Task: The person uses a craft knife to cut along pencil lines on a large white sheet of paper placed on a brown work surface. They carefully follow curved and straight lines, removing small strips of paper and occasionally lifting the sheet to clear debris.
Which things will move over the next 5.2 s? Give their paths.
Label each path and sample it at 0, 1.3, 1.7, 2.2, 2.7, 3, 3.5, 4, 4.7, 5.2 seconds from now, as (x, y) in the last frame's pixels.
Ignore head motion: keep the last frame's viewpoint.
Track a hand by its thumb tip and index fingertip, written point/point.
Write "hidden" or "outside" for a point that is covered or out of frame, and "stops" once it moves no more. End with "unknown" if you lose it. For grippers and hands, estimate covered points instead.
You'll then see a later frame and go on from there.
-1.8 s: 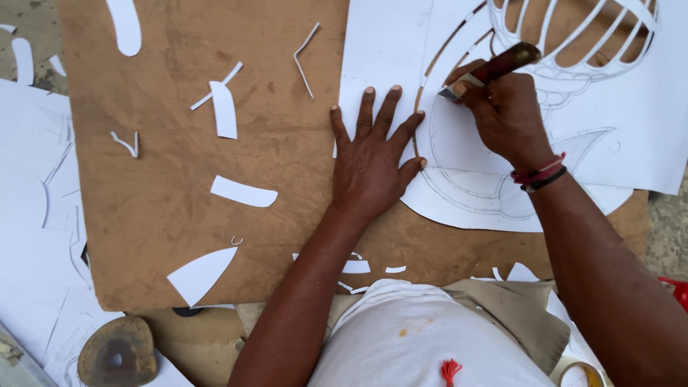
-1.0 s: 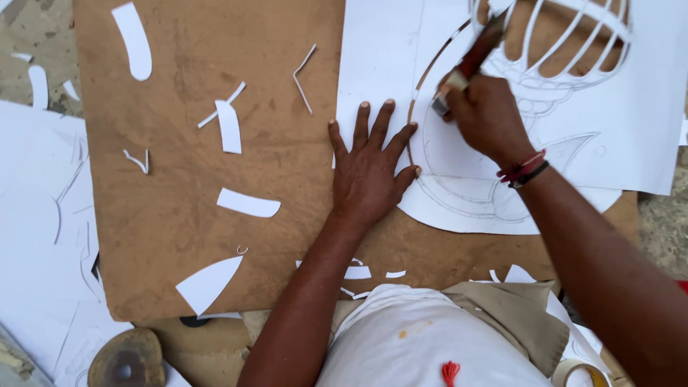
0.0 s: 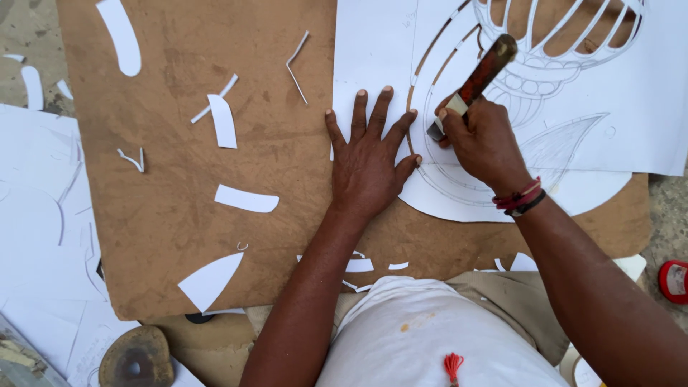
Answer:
craft knife with red-brown handle: (473, 87) (508, 130) (510, 132) (506, 133) (511, 133) (501, 131) (506, 89) (520, 114) (517, 116) (524, 118)
large white sheet with pencil design: (507, 84) (507, 84) (507, 84) (507, 84) (507, 84) (507, 84) (515, 84) (524, 90) stops
long bent paper strip: (288, 63) (288, 63) (288, 63) (288, 63) (288, 63) (288, 63) (306, 73) (299, 81) stops
thin short paper sliver: hidden hidden hidden (424, 122) (374, 36) (254, 55) stops
left hand: (418, 162)/(412, 114) (417, 121)/(426, 122) (422, 131)/(425, 133) (421, 128)/(429, 128) (358, 59)/(371, 36) (339, 110)/(321, 86) (379, 105)/(361, 73) (439, 148)/(439, 112) stops
right hand: (442, 109)/(439, 121) (474, 127)/(460, 126) (474, 127)/(461, 128) (472, 130)/(458, 128) (477, 131)/(461, 132) (466, 132)/(453, 132) (469, 93)/(461, 92) (483, 116)/(477, 115) stops

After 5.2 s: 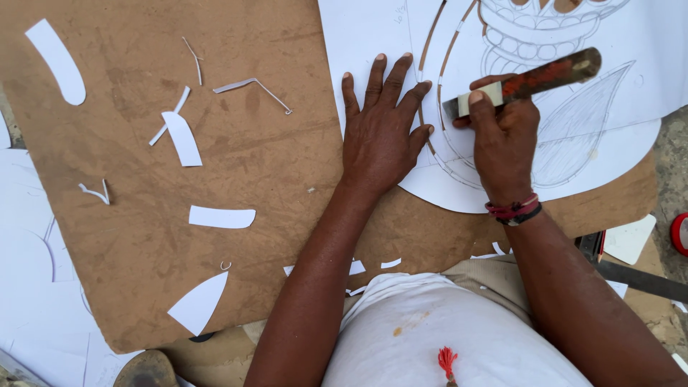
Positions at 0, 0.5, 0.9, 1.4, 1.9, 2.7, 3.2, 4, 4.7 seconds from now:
craft knife with red-brown handle: (521, 85) (512, 78) (478, 63) (485, 84) (503, 58) (526, 66) (507, 58) (500, 66) (526, 63)
right hand: (473, 91)/(467, 89) (466, 86)/(460, 88) (449, 87)/(452, 104) (457, 109)/(465, 127) (463, 78)/(460, 79) (484, 78)/(478, 75) (465, 70)/(462, 67) (463, 73)/(459, 74) (485, 72)/(481, 64)

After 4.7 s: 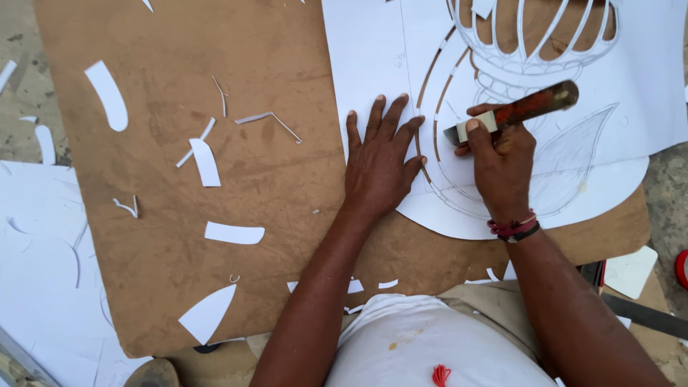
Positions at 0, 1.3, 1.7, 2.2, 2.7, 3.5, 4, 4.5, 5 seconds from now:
craft knife with red-brown handle: (511, 114) (476, 118) (483, 116) (517, 84) (541, 50) (523, 55) (494, 64) (554, 77) (591, 166)
left hand: (423, 164)/(420, 123) (424, 166)/(420, 127) (424, 165)/(420, 125) (416, 182)/(413, 160) (577, 340)/(577, 236) (582, 376)/(576, 286) (544, 276)/(589, 251) (432, 228)/(425, 186) (346, 170)/(331, 143)
right hand: (475, 121)/(472, 113) (446, 125)/(443, 124) (447, 125)/(445, 125) (480, 91)/(471, 89) (501, 57)/(488, 59) (488, 60)/(477, 62) (459, 75)/(450, 74) (519, 83)/(512, 80) (550, 165)/(543, 157)

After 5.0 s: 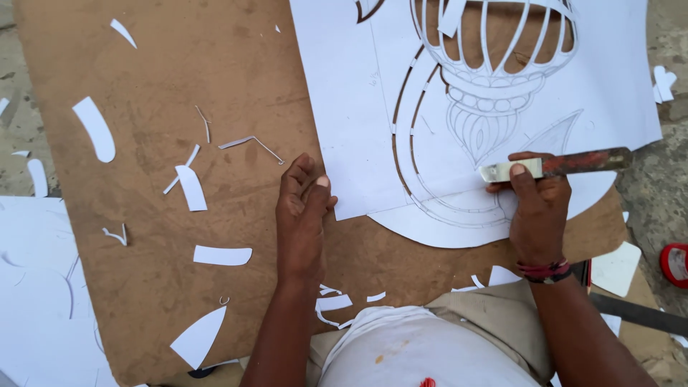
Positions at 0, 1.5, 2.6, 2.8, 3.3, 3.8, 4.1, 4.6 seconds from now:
craft knife with red-brown handle: (555, 166) (489, 164) (461, 170) (462, 172) (462, 167) (447, 164) (455, 174) (405, 122)
large white sheet with pencil design: (482, 103) (431, 82) stops
left hand: (324, 180)/(309, 155) (392, 221)/(364, 164) (389, 216)/(358, 159) (387, 217)/(357, 159) (388, 215)/(355, 157) stops
right hand: (518, 166)/(511, 159) (455, 169)/(450, 166) (433, 179)/(430, 180) (435, 183)/(433, 181) (428, 174)/(424, 174) (421, 174)/(419, 177) (426, 174)/(424, 172) (380, 131)/(373, 131)

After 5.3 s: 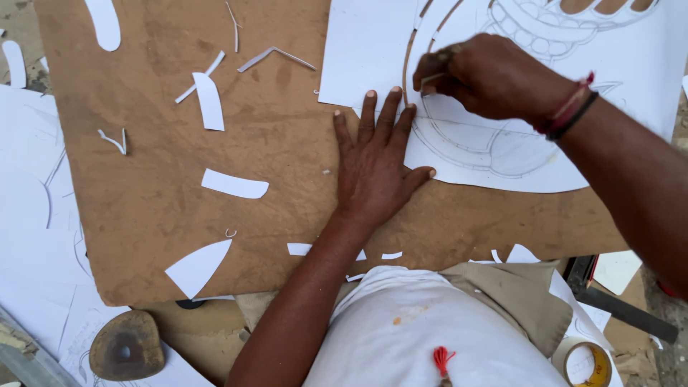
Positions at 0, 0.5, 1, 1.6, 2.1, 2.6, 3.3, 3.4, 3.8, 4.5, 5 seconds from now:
craft knife with red-brown handle: (439, 65) (454, 73) (494, 60) (475, 55) (474, 41) (474, 52) (482, 64) (482, 68) (481, 74) (485, 88) (480, 97)
right hand: (433, 88)/(424, 81) (442, 91)/(429, 85) (461, 75)/(454, 76) (447, 73)/(446, 69) (445, 69)/(447, 76) (448, 76)/(451, 83) (459, 94)/(469, 106) (458, 95)/(464, 101) (459, 100)/(456, 99) (465, 114)/(463, 114) (473, 123)/(507, 133)

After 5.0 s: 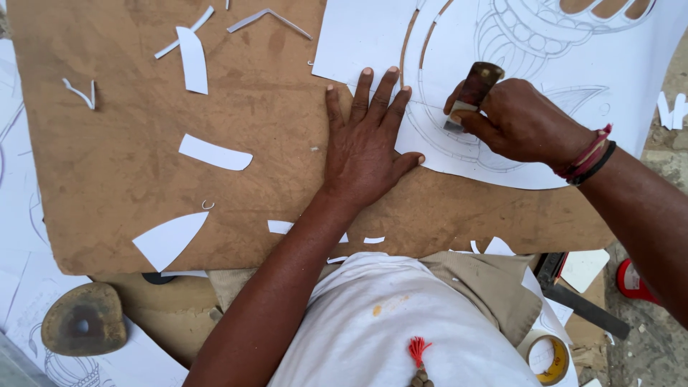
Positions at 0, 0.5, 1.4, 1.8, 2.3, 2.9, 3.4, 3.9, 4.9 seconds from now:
craft knife with red-brown handle: (473, 95) (476, 99) (492, 50) (475, 42) (466, 73) (531, 56) (493, 52) (473, 43) (471, 60)
right hand: (464, 120)/(494, 133) (466, 128)/(495, 137) (455, 66)/(449, 69) (446, 65)/(444, 75) (450, 98)/(469, 120) (480, 75)/(471, 77) (452, 66)/(445, 71) (447, 61)/(444, 59) (443, 82)/(442, 82)

